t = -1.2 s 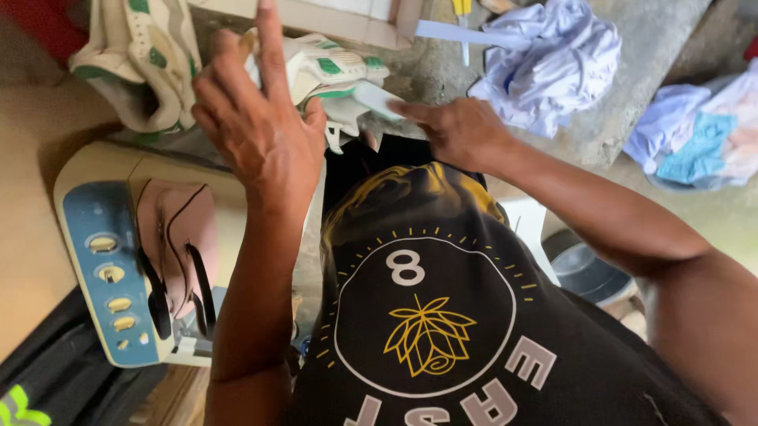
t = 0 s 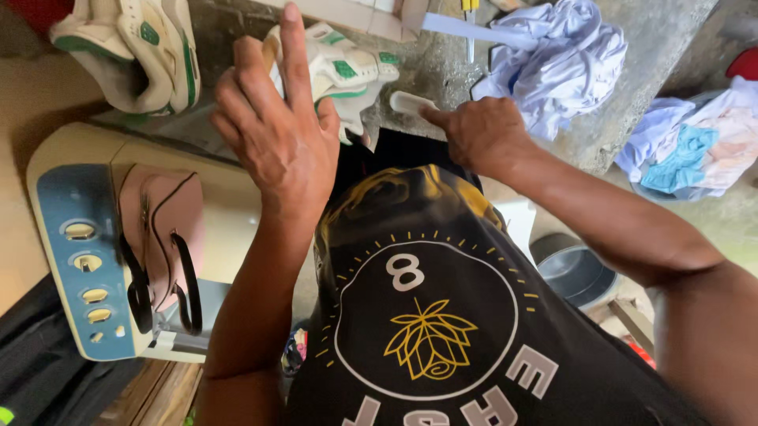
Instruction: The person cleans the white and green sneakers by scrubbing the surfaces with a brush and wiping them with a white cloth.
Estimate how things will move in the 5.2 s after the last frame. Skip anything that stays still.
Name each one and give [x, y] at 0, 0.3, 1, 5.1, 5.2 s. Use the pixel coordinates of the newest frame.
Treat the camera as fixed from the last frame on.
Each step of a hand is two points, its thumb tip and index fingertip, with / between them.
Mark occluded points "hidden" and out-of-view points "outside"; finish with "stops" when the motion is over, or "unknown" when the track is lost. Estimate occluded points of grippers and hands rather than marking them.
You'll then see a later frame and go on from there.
white and green sneaker: [334, 71] [334, 65] [323, 72] hidden [302, 40]
white scrub brush with green bristles: [413, 105] [377, 93] [360, 98] [414, 75] [421, 62]
left hand: [315, 111]/[282, 28] [314, 108]/[284, 32] [302, 104]/[272, 11] unknown
right hand: [445, 134]/[411, 98] [410, 119]/[375, 82] [411, 133]/[383, 105] [452, 69]/[443, 66] [454, 76]/[447, 73]

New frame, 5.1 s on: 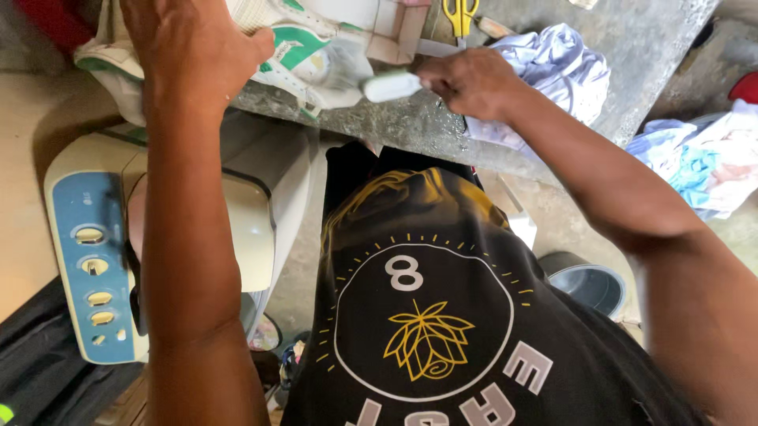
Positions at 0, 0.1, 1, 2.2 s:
white and green sneaker: hidden [287, 53] [261, 62] [253, 65]
white scrub brush with green bristles: [396, 85] [399, 73] [363, 50] [351, 35]
right hand: [431, 79]/[423, 77] [430, 85]/[424, 83] [383, 86]/[378, 111] [368, 57]/[375, 51]

